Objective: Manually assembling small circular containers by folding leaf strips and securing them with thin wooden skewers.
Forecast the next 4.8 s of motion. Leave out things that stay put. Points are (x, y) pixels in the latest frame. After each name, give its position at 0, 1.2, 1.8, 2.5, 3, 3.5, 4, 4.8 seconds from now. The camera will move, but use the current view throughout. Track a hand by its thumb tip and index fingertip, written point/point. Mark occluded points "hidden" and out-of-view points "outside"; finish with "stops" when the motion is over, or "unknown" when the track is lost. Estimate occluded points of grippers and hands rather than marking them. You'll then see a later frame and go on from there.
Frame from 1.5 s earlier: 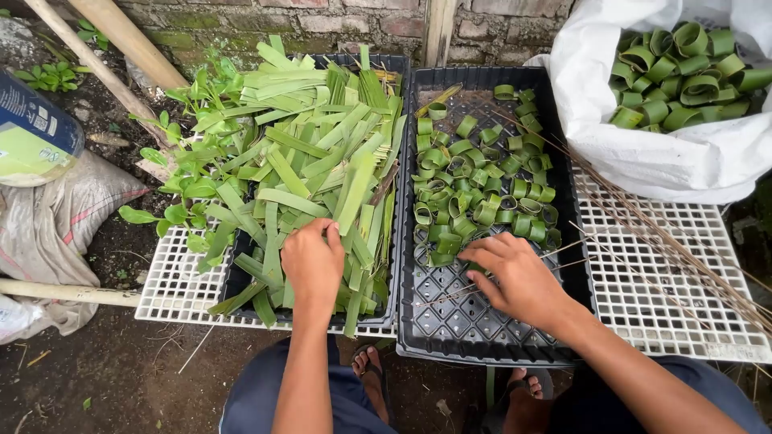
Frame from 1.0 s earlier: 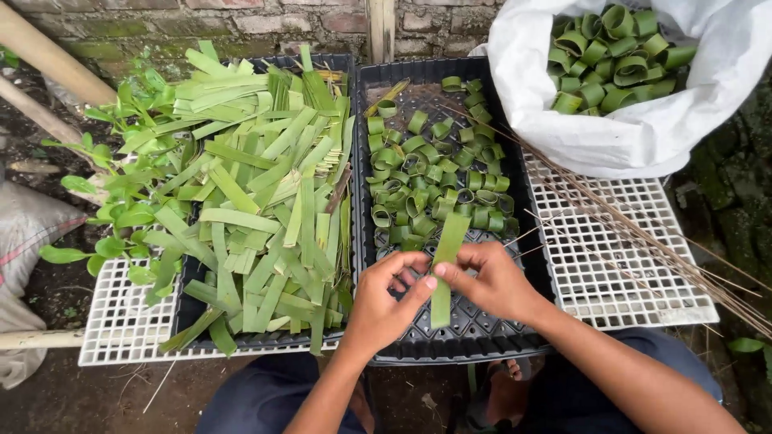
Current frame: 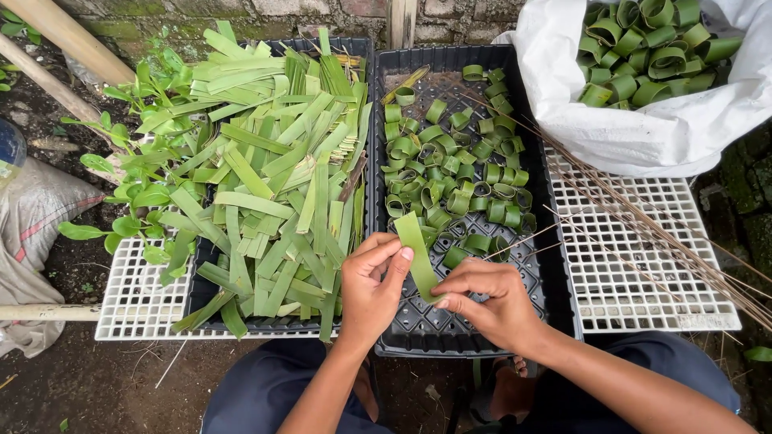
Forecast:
green leaf strip: (417, 257) (446, 277) (446, 266) (443, 264) (435, 256) (441, 250) (437, 245) (409, 249)
left hand: (411, 250)/(417, 248) (422, 274)/(442, 274) (435, 277)/(438, 273) (437, 277)/(442, 279) (434, 271)/(437, 277) (446, 272)/(442, 256) (445, 265)/(446, 249) (413, 263)/(419, 249)
right hand: (435, 303)/(429, 295) (449, 281)/(442, 290) (454, 274)/(445, 277) (452, 274)/(444, 274) (446, 276)/(444, 276) (446, 266)/(450, 272) (445, 265)/(446, 264) (451, 271)/(446, 282)

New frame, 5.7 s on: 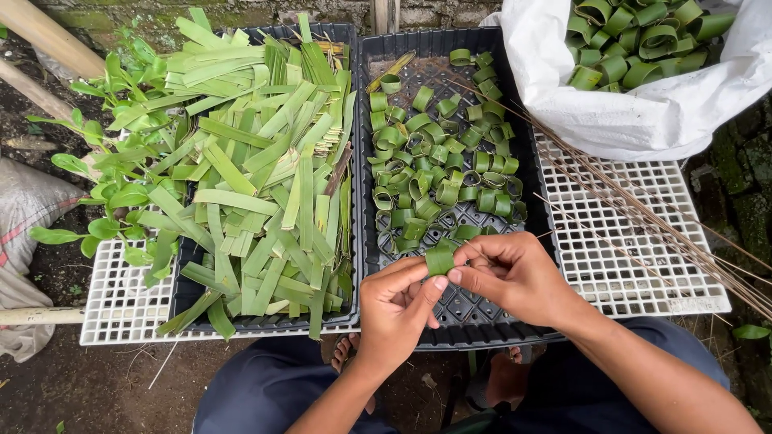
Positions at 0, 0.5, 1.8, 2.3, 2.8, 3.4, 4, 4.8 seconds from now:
green leaf strip: (439, 259) (441, 257) (437, 270) (424, 252) (425, 256) (425, 243) (429, 264) (428, 264)
thin wooden skewer: (468, 268) (471, 263) hidden (444, 262) hidden hidden hidden hidden
left hand: (443, 280)/(447, 259) (448, 279)/(450, 263) (429, 274)/(437, 273) (432, 271)/(431, 248) (436, 275)/(442, 255) (430, 265)/(429, 251) (427, 274)/(432, 282) (425, 272)/(432, 270)
right hand: (448, 275)/(453, 279) (452, 269)/(454, 273) (454, 282)/(459, 286) (450, 263)/(444, 256) (444, 269)/(442, 256) (446, 258)/(450, 263) (444, 272)/(452, 276) (454, 273)/(453, 271)

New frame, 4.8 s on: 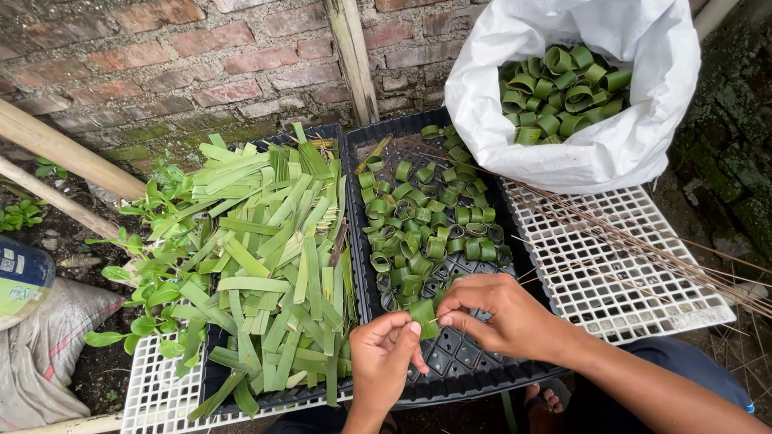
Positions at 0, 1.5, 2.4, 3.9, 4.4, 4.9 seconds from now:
green leaf strip: (423, 318) (424, 309) (428, 320) (442, 285) stops
green leaf strip: (312, 277) (312, 277) (312, 277) (312, 277) (309, 254) (316, 279)
left hand: (419, 326)/(426, 324) (427, 322)/(431, 321) (429, 330)/(439, 329) (319, 322)/(316, 345) (317, 282)/(321, 281) (319, 296)/(323, 290)
right hand: (436, 322)/(437, 320) (438, 318)/(439, 316) (440, 318)/(442, 318) (437, 338)/(430, 329) stops

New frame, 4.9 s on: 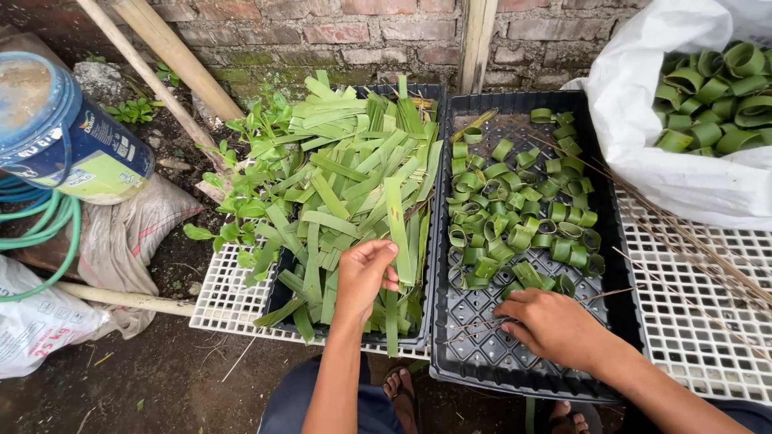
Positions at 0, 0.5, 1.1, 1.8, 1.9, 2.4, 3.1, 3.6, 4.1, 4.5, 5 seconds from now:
green leaf strip: (398, 231) (486, 284) (479, 298) (508, 308) (510, 310) (522, 312) (507, 297) (508, 297) (505, 295) (506, 284) (502, 283)
left hand: (397, 248)/(401, 244) (477, 294)/(481, 280) (473, 288)/(481, 292) (485, 307)/(512, 305) (488, 308)/(511, 308) (498, 310)/(499, 295) (495, 301)/(497, 298) (494, 302)/(500, 298) (494, 300)/(501, 303) (504, 302)/(504, 308) (497, 300)/(500, 301)
right hand: (503, 327)/(498, 316) (496, 327)/(493, 324) (484, 322)/(492, 332) (507, 302)/(510, 317) (508, 304)/(506, 319) (521, 307)/(519, 322) (512, 302)/(521, 294) (513, 304)/(525, 304) (509, 297)/(501, 293) (511, 296)/(510, 306) (508, 301)/(508, 301)

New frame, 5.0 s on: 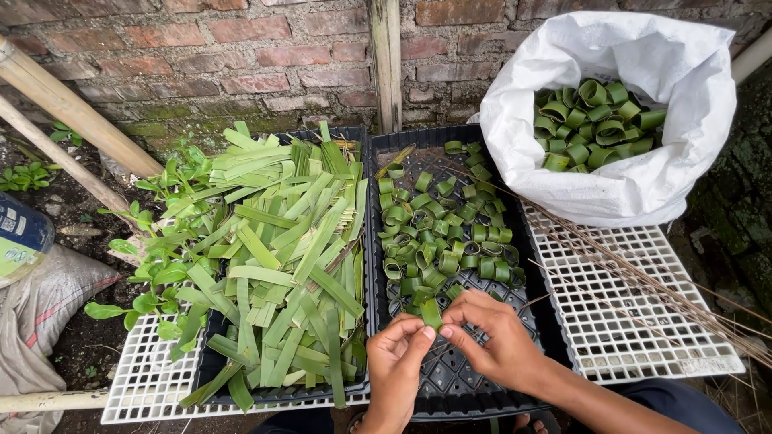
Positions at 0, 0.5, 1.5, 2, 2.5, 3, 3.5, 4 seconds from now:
green leaf strip: (431, 313) (433, 311) (368, 295) (426, 317) (432, 323) (432, 325) (436, 331) (430, 319)
thin wooden skewer: hidden hidden hidden (448, 328) (449, 335) (448, 336) (446, 345) (445, 329)
left hand: (433, 329)/(436, 330) (437, 328)/(438, 311) (372, 304)/(377, 296) (432, 335)/(431, 318) (440, 340)/(441, 332) (438, 338)/(442, 350) (438, 336)/(440, 344) (436, 333)/(438, 323)
right hand: (440, 329)/(441, 329) (438, 324)/(440, 329) (416, 372)/(421, 378) (457, 335)/(453, 330) (454, 340)/(459, 338) (452, 342)/(460, 342) (453, 346)/(458, 349) (450, 333)/(445, 327)

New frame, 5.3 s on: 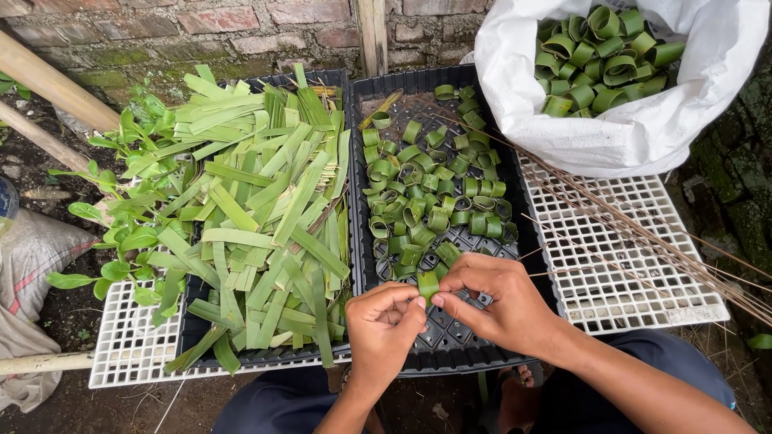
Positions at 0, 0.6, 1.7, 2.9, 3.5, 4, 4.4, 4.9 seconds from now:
green leaf strip: (428, 286) (429, 293) (428, 290) (430, 284) (431, 283) (428, 282) (419, 277) (418, 273)
left hand: (423, 300)/(428, 303) (425, 304)/(431, 307) (428, 309)/(429, 307) (423, 298)/(430, 298) (425, 296)/(431, 291) (431, 296)/(430, 302) (423, 292)/(429, 287) (419, 288)/(420, 295)
right hand: (432, 299)/(431, 292) (432, 306)/(430, 302) (436, 304)/(436, 300) (445, 294)/(443, 289) (442, 292)/(442, 289) (445, 292)/(445, 292) (439, 292)/(436, 283) (448, 280)/(452, 280)

